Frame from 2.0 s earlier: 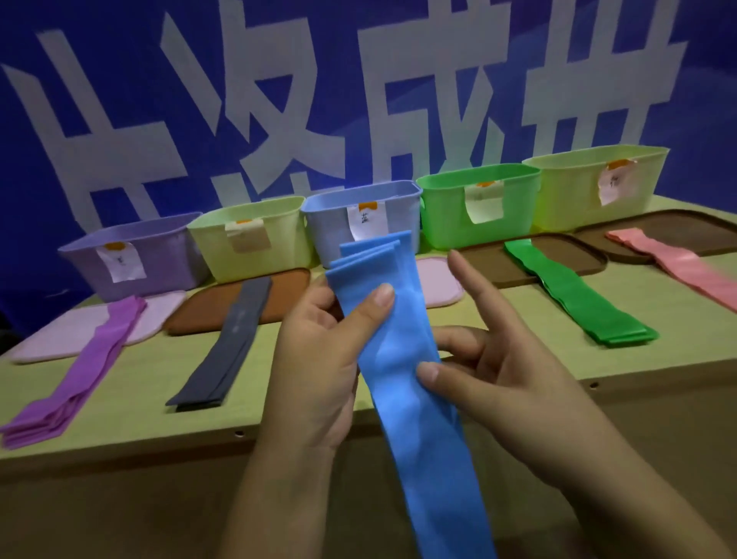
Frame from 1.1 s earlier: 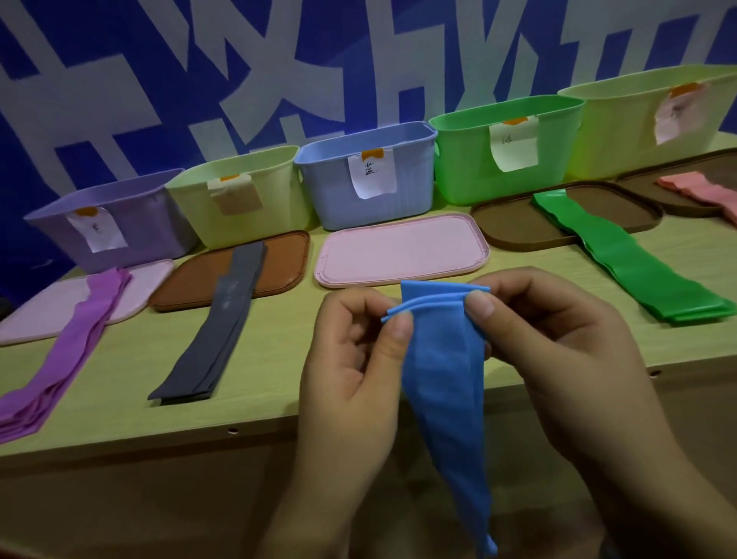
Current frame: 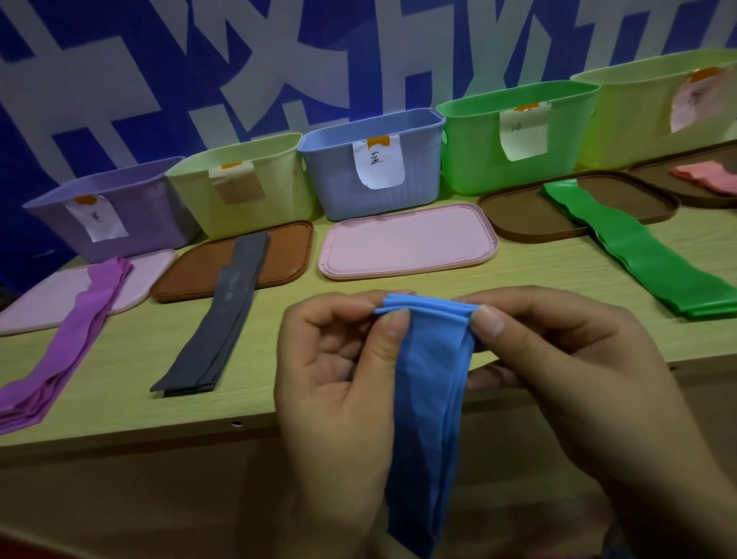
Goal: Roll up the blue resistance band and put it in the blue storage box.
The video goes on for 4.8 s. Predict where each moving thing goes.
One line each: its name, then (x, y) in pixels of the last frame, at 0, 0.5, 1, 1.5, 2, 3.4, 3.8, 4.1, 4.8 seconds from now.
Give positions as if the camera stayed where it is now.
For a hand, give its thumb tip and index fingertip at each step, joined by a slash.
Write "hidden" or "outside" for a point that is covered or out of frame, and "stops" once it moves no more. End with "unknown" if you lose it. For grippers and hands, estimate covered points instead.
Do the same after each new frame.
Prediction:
blue resistance band: (428, 403) (420, 392) (418, 406) (425, 412) (436, 410) (410, 429) (415, 412) (420, 418) (435, 424)
left hand: (408, 313)/(387, 305) (402, 315)/(388, 311) (397, 317)/(379, 310) (398, 309)/(410, 289) (401, 280)/(406, 222) (368, 292)/(435, 307) (412, 320)/(441, 322) (415, 320)/(429, 321) (444, 350)/(472, 352)
right hand: (466, 327)/(446, 304) (459, 326)/(438, 306) (449, 322)/(440, 303) (442, 331)/(426, 309) (447, 288)/(460, 298) (447, 336)/(437, 327) (452, 330)/(431, 317) (430, 332)/(399, 302) (430, 294)/(425, 283)

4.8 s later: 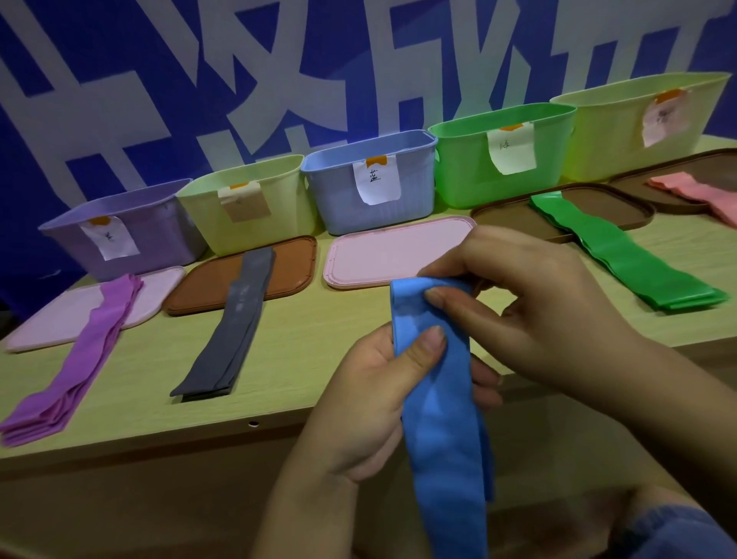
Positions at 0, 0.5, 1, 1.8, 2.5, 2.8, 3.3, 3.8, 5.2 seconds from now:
blue resistance band: (442, 403) (448, 344) (435, 356) (437, 361) (452, 356) (450, 345) (436, 348) (442, 358) (418, 349)
left hand: (448, 336)/(472, 339) (435, 276)/(459, 350) (411, 298)/(457, 345) (432, 296)/(473, 282) (472, 297)/(491, 314) (421, 278)/(501, 327) (427, 290)/(479, 344) (442, 312)/(472, 284) (404, 294)/(457, 344)
right hand: (433, 290)/(429, 281) (442, 288)/(438, 281) (452, 291)/(411, 276) (432, 277)/(415, 265) (439, 247)/(427, 231) (437, 264)/(423, 246) (433, 293)/(408, 268) (427, 291)/(410, 294) (424, 321)/(394, 291)

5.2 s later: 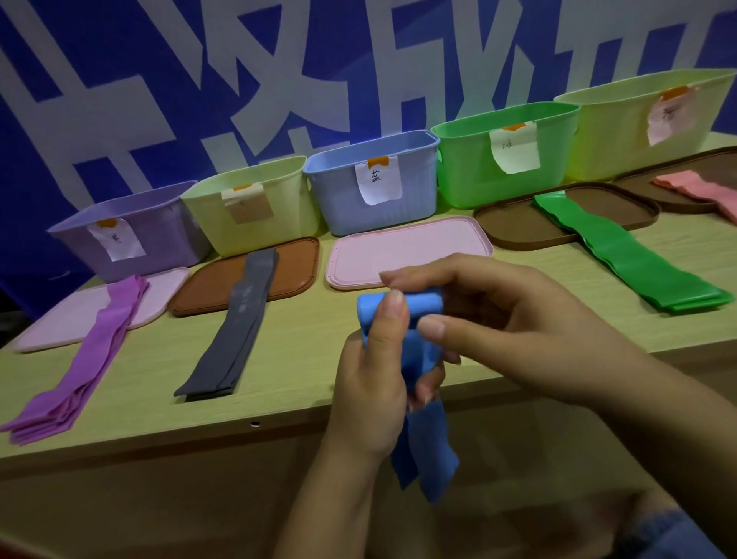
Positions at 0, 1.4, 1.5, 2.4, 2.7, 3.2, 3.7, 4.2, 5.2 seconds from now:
blue resistance band: (415, 352) (407, 309) (412, 316) (423, 341) (418, 343) (426, 370) (407, 322) (416, 341) (404, 362)
left hand: (401, 297)/(455, 346) (472, 330)/(463, 308) (470, 321)/(477, 323) (410, 300)/(448, 345) (417, 305)/(450, 338) (419, 321)/(446, 282) (461, 331)/(472, 339) (387, 290)/(468, 327) (396, 330)/(443, 297)
right hand: (420, 324)/(390, 293) (415, 284)/(409, 259) (413, 278)/(412, 254) (421, 320)/(409, 297) (433, 282)/(401, 258) (419, 306)/(393, 304) (426, 294)/(401, 273) (413, 315)/(403, 278) (413, 319)/(389, 287)

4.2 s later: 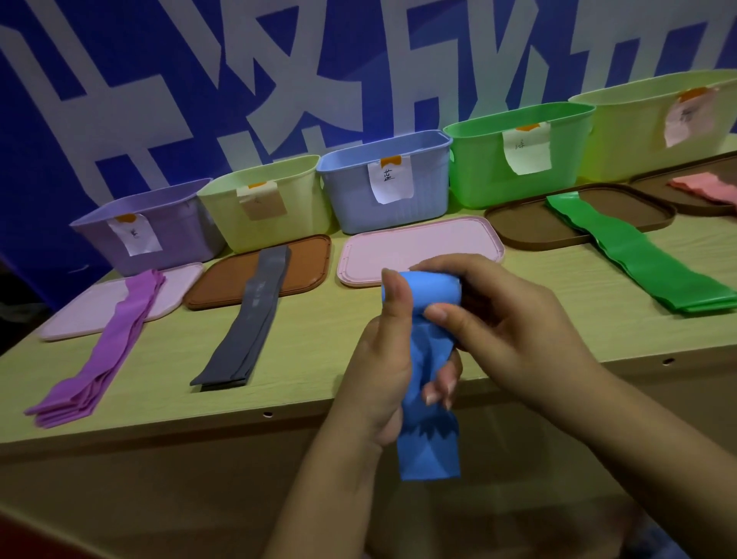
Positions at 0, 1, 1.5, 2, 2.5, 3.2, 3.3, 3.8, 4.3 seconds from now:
blue resistance band: (428, 334) (416, 354) (434, 323) (432, 317) (428, 352) (434, 298) (425, 302) (419, 335) (431, 293)
left hand: (402, 283)/(479, 322) (410, 322)/(455, 293) (435, 300)/(481, 348) (420, 279)/(466, 352) (444, 318)/(470, 309) (424, 302)/(473, 320) (403, 308)/(471, 310) (450, 318)/(456, 303) (430, 331)/(431, 307)
right hand: (426, 310)/(416, 273) (426, 312)/(403, 281) (444, 291)/(430, 250) (434, 322)/(412, 280) (434, 301)/(429, 322) (447, 281)/(432, 248) (433, 298)/(420, 255) (427, 300)/(398, 305) (451, 292)/(433, 258)

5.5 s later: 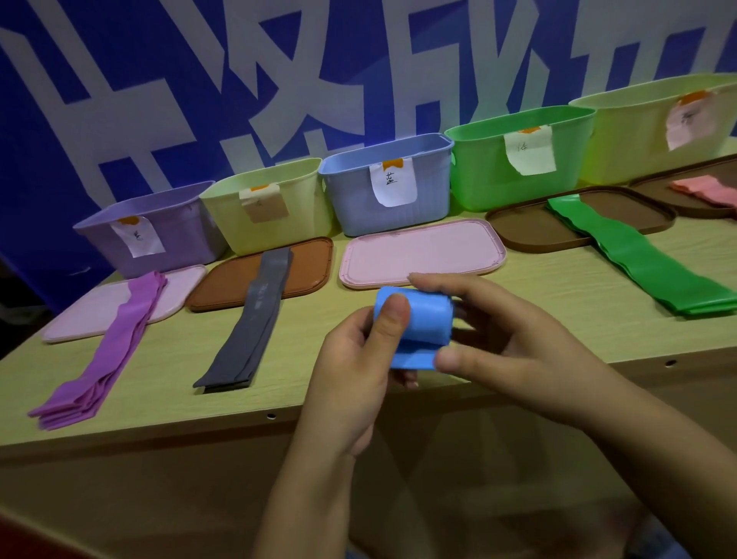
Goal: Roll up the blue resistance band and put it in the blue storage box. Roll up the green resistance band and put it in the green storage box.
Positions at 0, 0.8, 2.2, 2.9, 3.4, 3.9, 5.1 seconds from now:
blue resistance band: (420, 323) (428, 311) (481, 310) (403, 210) (381, 110) (392, 136) (407, 94)
left hand: (410, 288)/(423, 306) (392, 256)/(418, 283) (499, 275)/(487, 300) (374, 177)/(393, 191) (354, 84)/(390, 118) (327, 106)/(351, 118) (366, 68)/(393, 88)
right hand: (431, 353)/(410, 278) (428, 341)/(416, 277) (519, 244)/(499, 290) (404, 233)/(391, 176) (386, 102)/(380, 68) (390, 140)/(387, 126) (414, 80)/(421, 72)

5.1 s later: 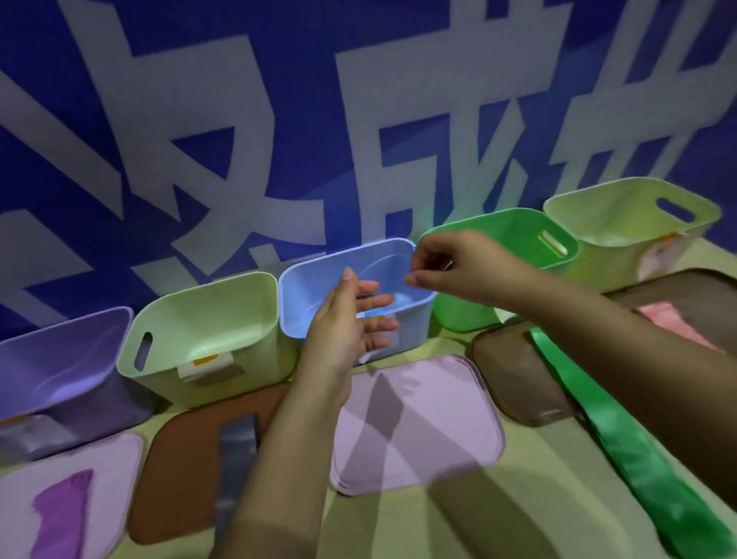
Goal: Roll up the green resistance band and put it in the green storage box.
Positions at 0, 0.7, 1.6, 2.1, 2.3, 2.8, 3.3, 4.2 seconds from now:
green resistance band: (622, 438) (622, 438) (644, 443) outside outside outside outside outside
left hand: (346, 269)/(380, 288) (564, 399)/(576, 414) (600, 396)/(619, 406) (539, 441)/(518, 410) (516, 530)/(481, 499) outside outside outside
right hand: (406, 279)/(417, 275) (632, 410)/(635, 393) (639, 408)/(650, 365) outside/(636, 544) outside outside outside outside

